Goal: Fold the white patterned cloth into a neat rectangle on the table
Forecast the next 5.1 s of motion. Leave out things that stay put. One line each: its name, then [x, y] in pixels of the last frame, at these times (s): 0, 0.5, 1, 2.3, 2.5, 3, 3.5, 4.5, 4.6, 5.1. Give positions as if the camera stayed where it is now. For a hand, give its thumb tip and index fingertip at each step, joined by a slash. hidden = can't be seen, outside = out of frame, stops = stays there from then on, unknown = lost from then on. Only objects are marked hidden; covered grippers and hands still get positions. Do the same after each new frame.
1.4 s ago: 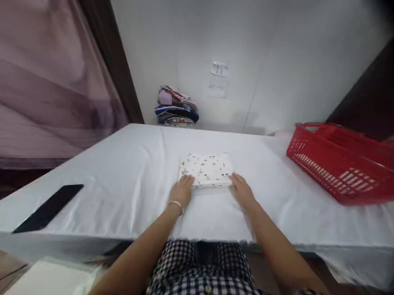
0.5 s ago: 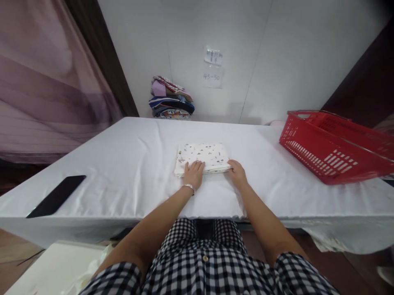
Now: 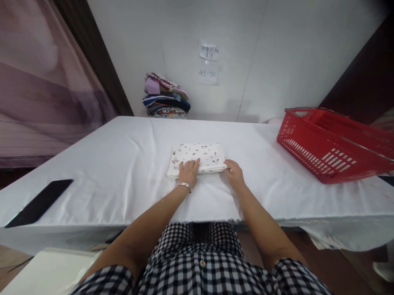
white patterned cloth: [198, 159] [197, 158] [200, 163] [198, 165] [201, 162] [219, 165] [209, 175] stops
left hand: [192, 171]/[199, 160] [189, 168]/[197, 158] [191, 163]/[201, 153] [197, 176]/[205, 163] [187, 171]/[195, 158] [193, 153]/[196, 142] [187, 164]/[186, 161] [185, 162]/[182, 166] [186, 162]/[183, 166] [186, 164]/[186, 160]
right hand: [229, 169]/[223, 163] [222, 177]/[218, 166] [230, 165]/[223, 157] [230, 166]/[223, 164] [233, 160]/[225, 156] [229, 121]/[230, 111] [218, 151]/[217, 152] [211, 146]/[210, 144] [209, 149]/[207, 148] [208, 151]/[206, 151]

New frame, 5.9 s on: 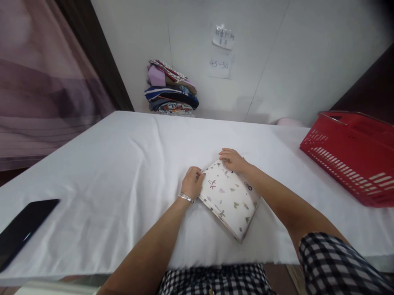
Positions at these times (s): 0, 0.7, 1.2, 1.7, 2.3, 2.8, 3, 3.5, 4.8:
right hand: [225, 162]/[219, 160] [224, 161]/[221, 162] [224, 161]/[222, 163] [224, 162]/[220, 162] [229, 162]/[227, 162] [226, 152]/[224, 155] [226, 154]/[223, 156] [231, 158]/[226, 158] [224, 151]/[228, 147]

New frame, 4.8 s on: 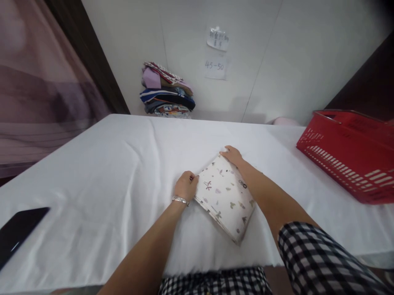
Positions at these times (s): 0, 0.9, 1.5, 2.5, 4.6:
white patterned cloth: [224, 194] [224, 192] [229, 189] [230, 188] [232, 188]
left hand: [196, 177]/[195, 180] [196, 176]/[194, 183] [196, 176]/[194, 184] [190, 183]/[188, 189] [204, 194]/[205, 185]
right hand: [221, 153]/[224, 148] [225, 150]/[227, 153] [206, 176]/[208, 164] [199, 201]/[197, 183] [208, 193]/[199, 192]

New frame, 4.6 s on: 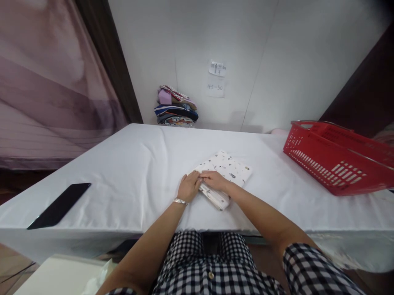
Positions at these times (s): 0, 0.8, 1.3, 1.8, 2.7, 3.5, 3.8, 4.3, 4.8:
white patterned cloth: [222, 176] [216, 185] [218, 180] [222, 175] [223, 173] [228, 176] stops
left hand: [200, 180]/[201, 174] [196, 181]/[201, 175] [195, 177]/[198, 173] [197, 179]/[198, 178] [197, 179]/[197, 175] [211, 171]/[209, 171] [211, 165]/[207, 165] [207, 163]/[206, 165] [208, 154]/[206, 157]
right hand: [203, 179]/[197, 178] [211, 155]/[213, 150] [232, 162]/[235, 158] [239, 158]/[242, 154] [227, 203]/[219, 192] [213, 200]/[213, 186] [205, 205]/[206, 189] [203, 213]/[199, 198] [204, 212]/[198, 200]

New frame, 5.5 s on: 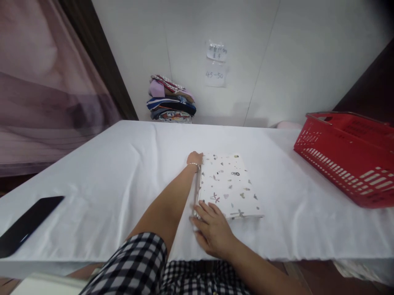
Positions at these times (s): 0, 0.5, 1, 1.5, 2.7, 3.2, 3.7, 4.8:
left hand: [202, 154]/[200, 158] [207, 174]/[201, 174] [204, 175]/[200, 174] [203, 177]/[201, 175] [201, 178]/[200, 170] stops
right hand: [197, 234]/[190, 220] [197, 234]/[190, 221] [192, 241]/[186, 227] [220, 210]/[215, 200] [203, 161]/[202, 157] [201, 159]/[199, 155] [199, 161]/[201, 155] [214, 167]/[216, 162]

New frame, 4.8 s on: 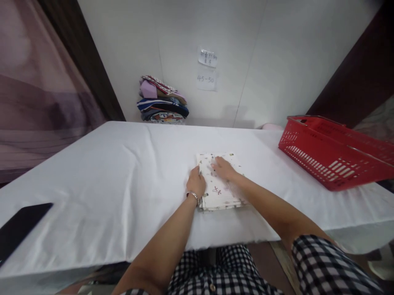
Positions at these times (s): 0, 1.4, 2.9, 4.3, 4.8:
white patterned cloth: [222, 180] [232, 176] stops
left hand: [199, 175]/[199, 166] [214, 184]/[210, 177] [215, 187]/[216, 186] [218, 186]/[219, 187] [220, 190]/[220, 191]
right hand: [212, 165]/[214, 161] [259, 167]/[260, 161] [249, 192]/[246, 192] [254, 190]/[250, 192] [253, 196]/[250, 195]

